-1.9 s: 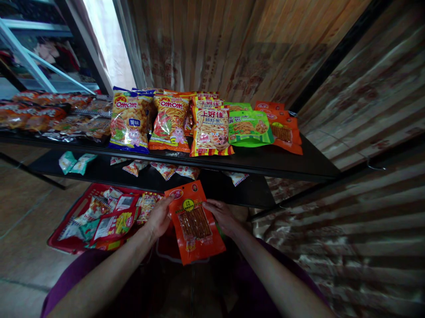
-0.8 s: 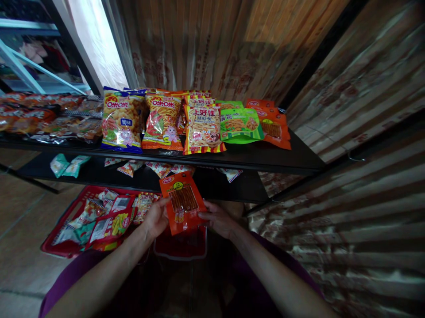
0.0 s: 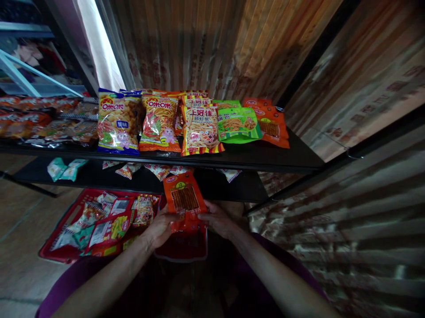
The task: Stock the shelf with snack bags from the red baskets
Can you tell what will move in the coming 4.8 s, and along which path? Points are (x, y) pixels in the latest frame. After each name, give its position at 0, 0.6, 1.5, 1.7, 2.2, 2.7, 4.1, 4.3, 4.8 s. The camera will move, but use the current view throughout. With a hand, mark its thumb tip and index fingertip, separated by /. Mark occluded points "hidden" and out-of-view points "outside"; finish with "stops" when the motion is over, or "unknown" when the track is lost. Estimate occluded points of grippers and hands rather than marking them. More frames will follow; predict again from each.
orange spicy strip snack bag: (185, 202) (184, 204) (188, 207) (188, 207) (187, 207) (188, 207) (192, 211) (191, 211) (191, 217)
left hand: (184, 219)/(184, 200) (185, 225)/(183, 205) (187, 226)/(188, 209) (186, 227)/(186, 211) (185, 228)/(185, 212) (186, 227)/(186, 211) (182, 203)/(197, 209) (179, 202)/(191, 204) (181, 208)/(196, 212)
right hand: (197, 217)/(192, 203) (195, 211)/(194, 198) (200, 209)/(197, 193) (200, 208)/(197, 193) (200, 207)/(198, 193) (200, 206)/(197, 194) (186, 235)/(178, 217) (204, 212)/(200, 201) (207, 196)/(205, 196)

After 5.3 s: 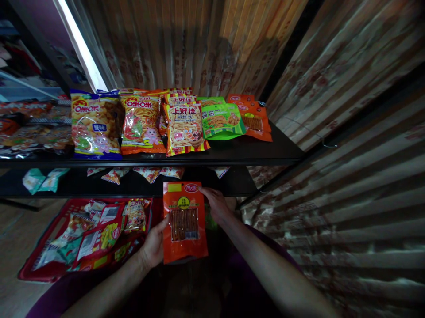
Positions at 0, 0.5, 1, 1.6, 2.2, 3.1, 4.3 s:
orange spicy strip snack bag: (185, 222) (183, 223) (175, 208) (166, 203) (168, 200) (187, 204) (204, 224)
left hand: (173, 215)/(189, 217) (168, 203)/(178, 200) (151, 189)/(163, 186) (149, 194)/(157, 186) (165, 217)/(163, 193) (180, 221)/(184, 213) (196, 228)/(195, 219)
right hand: (198, 189)/(198, 192) (193, 192)/(192, 195) (194, 194)/(188, 203) (188, 209)/(185, 208) (187, 208)/(185, 204) (186, 211)/(184, 206) (221, 230)/(206, 221)

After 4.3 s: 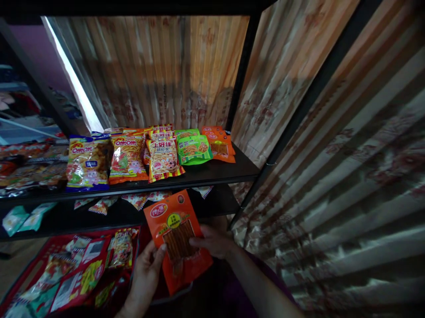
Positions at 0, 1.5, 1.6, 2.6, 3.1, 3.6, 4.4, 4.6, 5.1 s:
orange spicy strip snack bag: (178, 240) (226, 148) (224, 151) (224, 150) (228, 149) (226, 146) stops
left hand: (169, 244)/(171, 237) (228, 175)/(225, 162) (229, 177)/(226, 163) (228, 177)/(229, 163) (227, 173)/(228, 162) (228, 173)/(225, 165) stops

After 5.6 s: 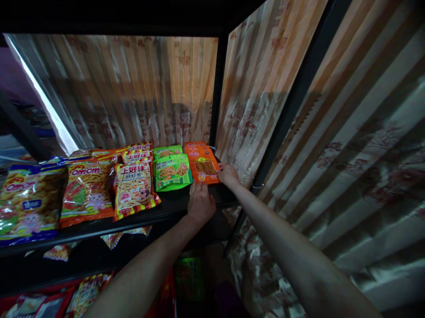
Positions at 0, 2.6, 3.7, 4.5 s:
orange spicy strip snack bag: hidden (129, 293) (105, 314) (103, 302)
left hand: (210, 197)/(207, 184) (139, 288)/(143, 283) (87, 297)/(91, 290) (84, 308)/(93, 286)
right hand: (218, 172)/(216, 167) (140, 259)/(142, 256) (115, 284)/(118, 278) (117, 282)/(121, 276)

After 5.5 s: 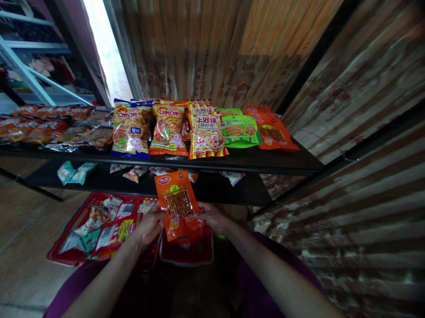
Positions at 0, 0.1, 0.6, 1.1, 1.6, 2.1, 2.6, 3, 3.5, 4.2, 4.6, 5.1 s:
orange spicy strip snack bag: (179, 204) (177, 203) (179, 204) (180, 205) (184, 207) (188, 215) (183, 218) (182, 216) (182, 213) (185, 204) (184, 205) (189, 209)
left hand: (173, 213)/(173, 198) (173, 214)/(173, 198) (173, 214)/(172, 200) (177, 213)/(175, 199) (183, 214)/(182, 200) (168, 202)/(167, 201) (167, 200)/(167, 193) (166, 201)/(166, 195) (169, 205)/(169, 200) (177, 221)/(179, 201) (179, 223)/(180, 202) (184, 230)/(186, 208)
right hand: (191, 217)/(187, 208) (191, 220)/(186, 208) (193, 218)/(190, 200) (193, 215)/(186, 204) (180, 233)/(182, 206) (193, 217)/(190, 211) (192, 224)/(187, 215) (192, 225)/(186, 213) (193, 222)/(189, 212) (197, 221)/(193, 208) (198, 225)/(192, 209) (200, 224)/(196, 212)

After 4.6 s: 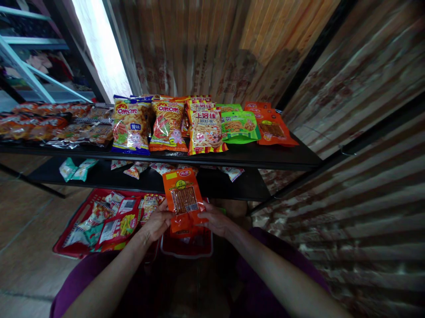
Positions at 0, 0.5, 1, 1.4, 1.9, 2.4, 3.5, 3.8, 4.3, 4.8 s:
orange spicy strip snack bag: (184, 200) (189, 204) (194, 204) (198, 209) (192, 206) (220, 226) (300, 131) (291, 125) (281, 128) (280, 129)
left hand: (179, 217)/(180, 197) (184, 223)/(185, 203) (197, 230)/(199, 212) (183, 210)/(183, 208) (181, 207)/(179, 209) (214, 238)/(213, 227) unknown

